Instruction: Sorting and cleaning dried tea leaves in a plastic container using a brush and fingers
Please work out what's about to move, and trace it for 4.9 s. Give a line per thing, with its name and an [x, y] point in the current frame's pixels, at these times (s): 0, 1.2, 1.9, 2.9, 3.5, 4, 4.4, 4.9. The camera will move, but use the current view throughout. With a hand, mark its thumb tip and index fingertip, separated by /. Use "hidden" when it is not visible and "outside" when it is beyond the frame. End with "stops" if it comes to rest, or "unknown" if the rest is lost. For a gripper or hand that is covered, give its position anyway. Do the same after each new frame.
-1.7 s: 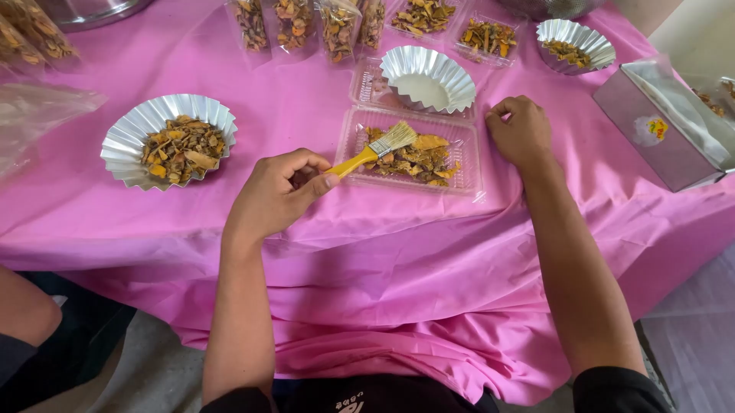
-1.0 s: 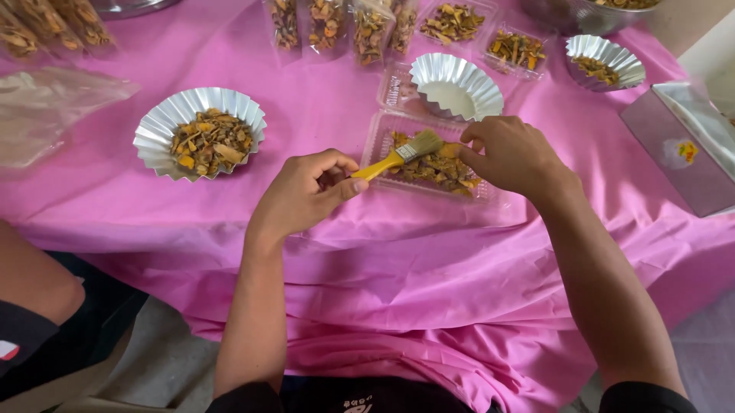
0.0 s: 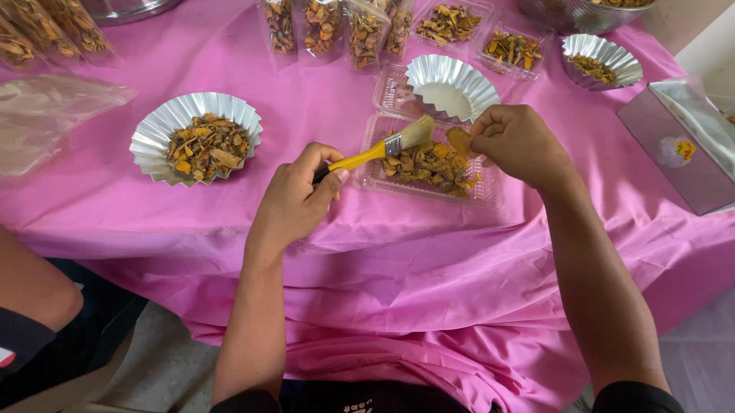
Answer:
yellow-handled paintbrush: [377, 151] [424, 149] [423, 147] [409, 153] [406, 146] [408, 165] [421, 148] [409, 136]
large oblong dried yellow slice: [461, 141] [466, 108] [459, 110] [465, 114] [466, 115] [460, 114] [472, 116] [465, 119]
left hand: [340, 177]/[342, 166] [405, 182]/[418, 158] [404, 179]/[414, 159] [394, 177]/[401, 167] [388, 174]/[405, 156] [390, 183]/[410, 168] [404, 172]/[423, 152] [388, 168]/[400, 137]
right hand: [467, 145]/[472, 140] [476, 120]/[473, 109] [471, 124]/[470, 113] [477, 123]/[475, 114] stops

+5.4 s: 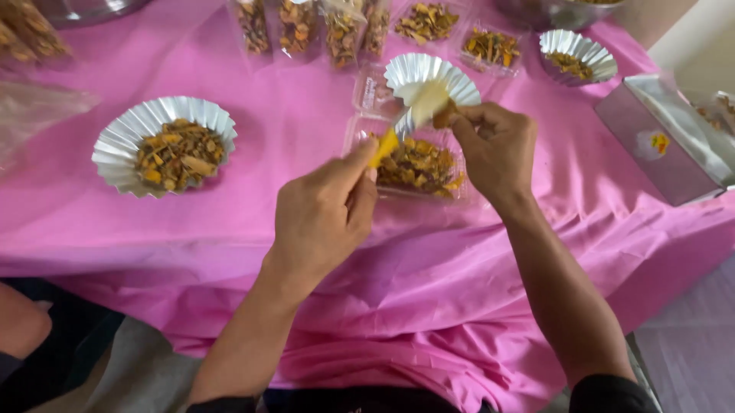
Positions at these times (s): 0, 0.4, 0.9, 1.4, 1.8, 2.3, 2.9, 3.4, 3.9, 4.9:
yellow-handled paintbrush: [389, 141] [399, 159] [377, 113] [399, 129] [445, 201] [402, 225] [388, 158] [387, 170] [431, 266] [459, 212]
large oblong dried yellow slice: [444, 114] [445, 98] [462, 117] [464, 217] [463, 270] [478, 275] [481, 207] [478, 207] [477, 194] [447, 191]
left hand: [368, 179]/[381, 146] [384, 184]/[392, 171] [357, 160]/[353, 119] [429, 201]/[444, 180] [450, 291]/[476, 238] [461, 301]/[477, 233] [448, 231]/[453, 174] [446, 229]/[443, 186] [452, 226]/[441, 204] [440, 227]/[446, 171]
right hand: [454, 119]/[449, 111] [461, 108]/[457, 98] [478, 124]/[475, 124] [484, 221]/[475, 204] [483, 259]/[465, 244] [477, 305]/[512, 241] [485, 237]/[511, 182] [483, 232]/[502, 189] [497, 227]/[508, 144] [477, 191]/[447, 163]

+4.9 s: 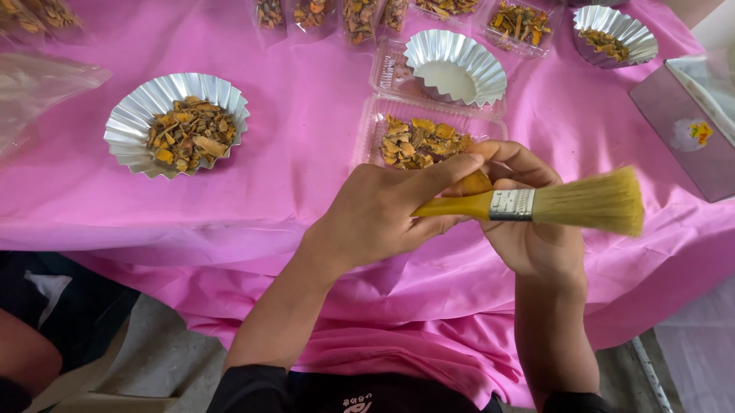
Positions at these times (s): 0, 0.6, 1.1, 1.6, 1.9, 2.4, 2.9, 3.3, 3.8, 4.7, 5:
yellow-handled paintbrush: [482, 205] [464, 172] [404, 151] [419, 140] [407, 120] [403, 122] [385, 123] [394, 75] [409, 105] [410, 98] [397, 115]
large oblong dried yellow slice: [472, 182] [485, 151] [491, 135] [507, 121] [492, 128] [492, 128] [492, 129] [492, 120] [497, 117] [494, 125] [488, 131]
left hand: [461, 220]/[472, 162] [464, 206]/[434, 176] [398, 171]/[396, 190] [397, 160]/[413, 140] [388, 139]/[401, 131] [378, 136]/[378, 147] [358, 140]/[380, 131] [353, 69]/[346, 58] [373, 80]/[376, 81] [369, 76]/[372, 77] [363, 76]/[366, 85]
right hand: [505, 184]/[473, 153] [479, 197]/[470, 160] [487, 141]/[498, 109] [474, 124]/[491, 87] [480, 119]/[488, 83] [481, 109]/[486, 73] [480, 108]/[483, 87] [479, 98]/[487, 77] [477, 99]/[484, 80] [475, 101]/[476, 85] [473, 101]/[474, 88]

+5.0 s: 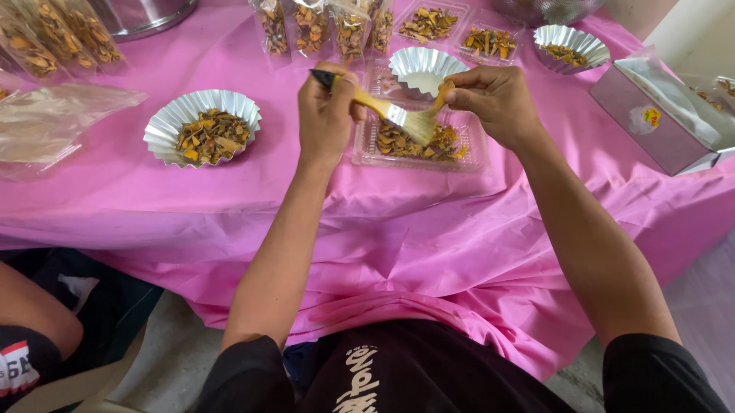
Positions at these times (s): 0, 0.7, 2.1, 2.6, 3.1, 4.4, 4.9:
yellow-handled paintbrush: [381, 108] [377, 94] [384, 85] [376, 95] stops
large oblong dried yellow slice: [442, 95] [435, 85] [434, 43] stops
left hand: [352, 78]/[354, 85] [345, 69]/[347, 73] [373, 131]/[380, 109] [367, 135]/[375, 118] stops
right hand: [444, 95]/[444, 86] [438, 79]/[436, 77] [475, 346]/[489, 357] [467, 330]/[467, 353] stops

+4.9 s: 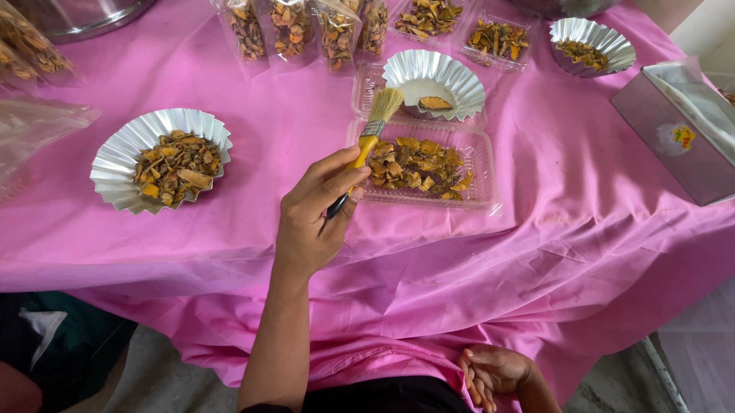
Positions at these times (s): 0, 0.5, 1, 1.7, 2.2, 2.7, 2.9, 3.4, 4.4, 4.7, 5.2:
yellow-handled paintbrush: [367, 143] [368, 144] [369, 145] [368, 145] [369, 146] [369, 147] [369, 147] [371, 147] [368, 151] [368, 150] [380, 161]
right hand: [466, 353]/[465, 383] [465, 353]/[465, 384] [465, 353]/[465, 384] [466, 354]/[465, 382] [465, 354]/[466, 385] [466, 354]/[466, 385] [465, 354]/[466, 385] [466, 354]/[467, 385] [423, 155]/[438, 139] [419, 154]/[437, 132] [444, 146]/[437, 121]

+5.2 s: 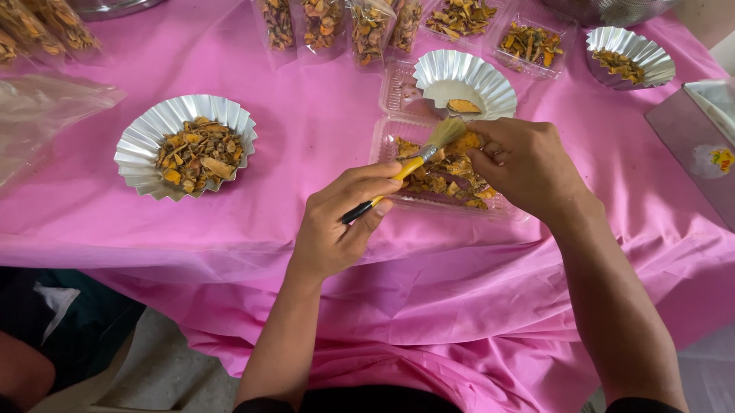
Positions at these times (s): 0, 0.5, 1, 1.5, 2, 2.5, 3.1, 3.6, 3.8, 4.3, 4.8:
yellow-handled paintbrush: [413, 164] [416, 158] [420, 154] [414, 172] [424, 169] [418, 186] [421, 177] [417, 174] [400, 176] stops
small round dried orange slice: [467, 141] [468, 119] [483, 117] [478, 124] [477, 129] [478, 130] [480, 130] [478, 131] [474, 134] [479, 137] [476, 140]
left hand: [389, 201]/[401, 185] [390, 197]/[402, 183] [391, 192]/[399, 176] [390, 193]/[396, 184] [405, 202]/[406, 185] [404, 201]/[410, 192] [408, 199]/[414, 187] [405, 199]/[408, 181] [383, 191]/[389, 182] [389, 201]/[392, 186] [386, 203]/[390, 186]
right hand: [473, 152]/[468, 125] [474, 137]/[471, 104] [488, 135]/[483, 105] [485, 136]/[476, 110] [482, 141]/[470, 111] [484, 140]/[472, 113] [486, 141]/[474, 114] [483, 144]/[472, 117] [483, 144]/[473, 118] [480, 149]/[468, 124] [482, 151]/[470, 127]

